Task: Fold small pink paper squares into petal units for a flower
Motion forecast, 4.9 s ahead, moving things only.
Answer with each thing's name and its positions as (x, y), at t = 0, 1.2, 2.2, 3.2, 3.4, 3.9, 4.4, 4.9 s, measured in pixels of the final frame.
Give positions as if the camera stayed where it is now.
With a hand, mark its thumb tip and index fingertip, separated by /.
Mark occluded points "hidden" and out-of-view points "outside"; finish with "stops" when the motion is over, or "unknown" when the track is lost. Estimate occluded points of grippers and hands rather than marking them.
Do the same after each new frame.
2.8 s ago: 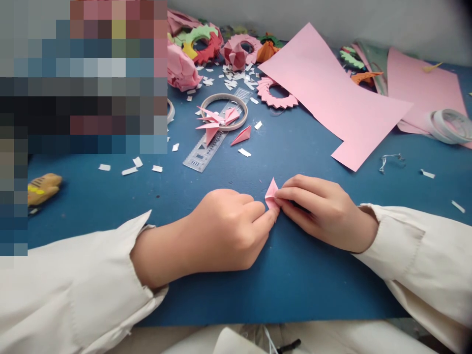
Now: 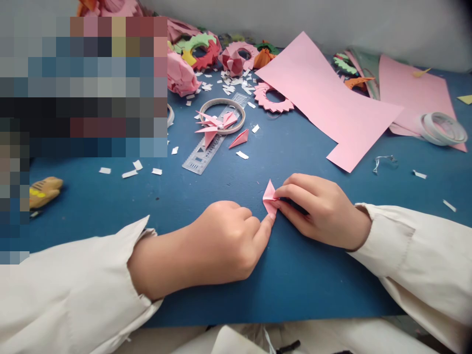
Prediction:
left hand: (260, 233)/(271, 222) (258, 215)/(266, 209) (254, 212)/(254, 213) (260, 207)/(259, 209) (260, 205)/(262, 206) (262, 219)/(261, 223) (263, 228)/(273, 219) (263, 233)/(271, 220)
right hand: (278, 203)/(277, 203) (287, 195)/(274, 192) (279, 206)/(276, 204) (279, 209)/(276, 208) (279, 207)/(276, 204) (278, 209)/(277, 210) stops

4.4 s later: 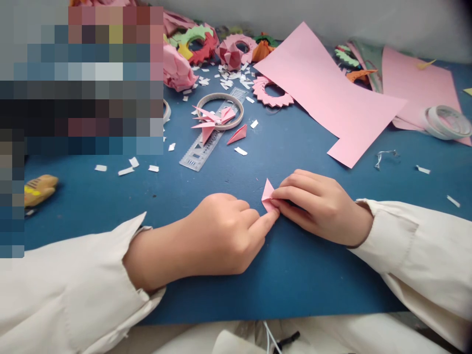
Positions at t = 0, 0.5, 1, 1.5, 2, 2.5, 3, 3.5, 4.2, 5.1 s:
left hand: (261, 225)/(272, 216) (262, 230)/(270, 217) (261, 242)/(272, 227) (261, 240)/(276, 225) (261, 240)/(272, 226) (260, 239)/(272, 225) (263, 232)/(267, 230) (261, 231)/(273, 218) (263, 238)/(269, 229) (268, 236)/(259, 244)

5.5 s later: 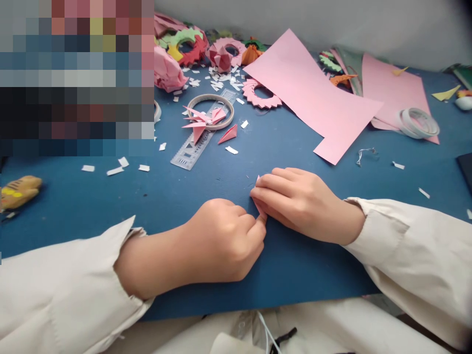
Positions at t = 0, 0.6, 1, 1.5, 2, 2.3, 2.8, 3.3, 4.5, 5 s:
pink paper diamond-fold petal: (259, 202) (259, 205) (259, 195) (259, 195) (259, 197) (261, 198) (275, 202) (266, 201) (266, 194) (274, 207)
left hand: (258, 231)/(249, 239) (258, 232)/(252, 237) (255, 230)/(257, 228) (255, 230)/(254, 231) (249, 197)/(248, 202) (252, 198)/(253, 198) (256, 199)/(260, 200) (263, 207)/(256, 217) (258, 201)/(261, 202) (265, 207)/(265, 231)
right hand: (259, 200)/(258, 200) (255, 198)/(255, 198) (266, 199)/(266, 195) (269, 194)/(266, 195) (265, 200)/(266, 196) (266, 199)/(263, 197) (280, 192)/(272, 193) (272, 207)/(270, 208) (270, 200)/(270, 202) (286, 219)/(275, 217)

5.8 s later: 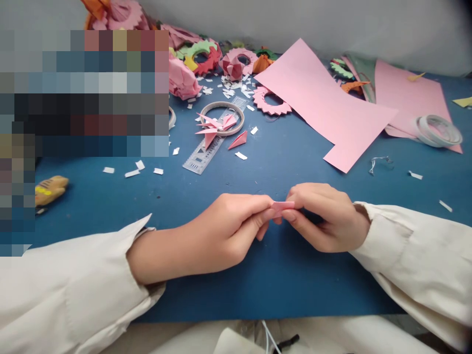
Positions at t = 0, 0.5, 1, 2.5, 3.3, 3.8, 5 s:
pink paper diamond-fold petal: (281, 208) (283, 218) (261, 163) hidden hidden hidden hidden
bunch of pink folded petals: (216, 128) (216, 128) (216, 128) hidden (242, 132) (243, 126) (245, 155)
thin white tape roll: (222, 119) (222, 119) (222, 119) (243, 116) (242, 119) (239, 118) (245, 129)
left hand: (272, 211)/(269, 233) (268, 220)/(274, 229) (249, 166)/(243, 178) (250, 143)/(268, 128) (243, 135)/(253, 131) (244, 126)/(253, 128) (222, 134)/(230, 126)
right hand: (287, 214)/(284, 220) (280, 225)/(290, 227) (283, 201)/(306, 217) (274, 206)/(291, 217) (274, 154)/(270, 131) (272, 172)/(260, 160) (280, 169)/(265, 160)

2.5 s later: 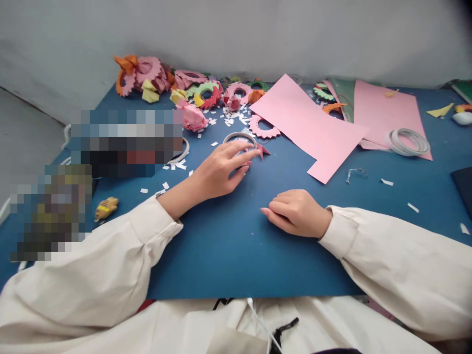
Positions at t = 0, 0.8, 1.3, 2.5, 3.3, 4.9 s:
bunch of pink folded petals: hidden (240, 155) (240, 151) (242, 175) (250, 183) (258, 189)
left hand: (246, 165)/(259, 153) (240, 158)/(249, 154) (241, 152)/(249, 151) (225, 161)/(231, 152) (245, 172)/(252, 166) (260, 210)/(271, 184)
right hand: (265, 213)/(280, 221) (265, 172)/(262, 153) (264, 187)/(254, 177) (270, 184)/(258, 177) (264, 192)/(256, 175) (349, 127)/(370, 117)

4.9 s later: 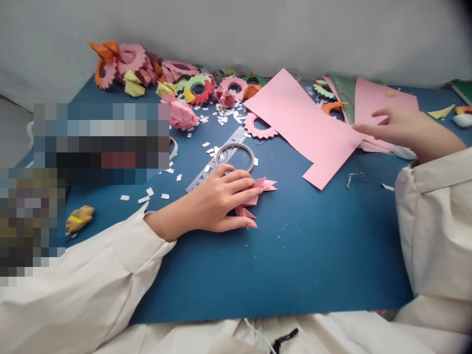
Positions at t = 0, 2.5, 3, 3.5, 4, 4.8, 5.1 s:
thin white tape roll: (235, 158) (234, 158) (249, 193) (250, 210) (256, 209) (235, 192) (242, 209)
large notched pink paper sheet: (307, 125) (347, 113) stops
left hand: (254, 220)/(266, 191) (232, 173)/(227, 175) (259, 227)/(262, 223) (268, 242)/(259, 249) (258, 236)/(257, 250) (246, 220)/(248, 231) (255, 233)/(246, 246)
right hand: (351, 128)/(373, 117) (346, 140)/(338, 153) (264, 220)/(259, 190) (270, 214)/(263, 202) (280, 219)/(268, 200) (283, 245)/(266, 229) (278, 236)/(261, 225)

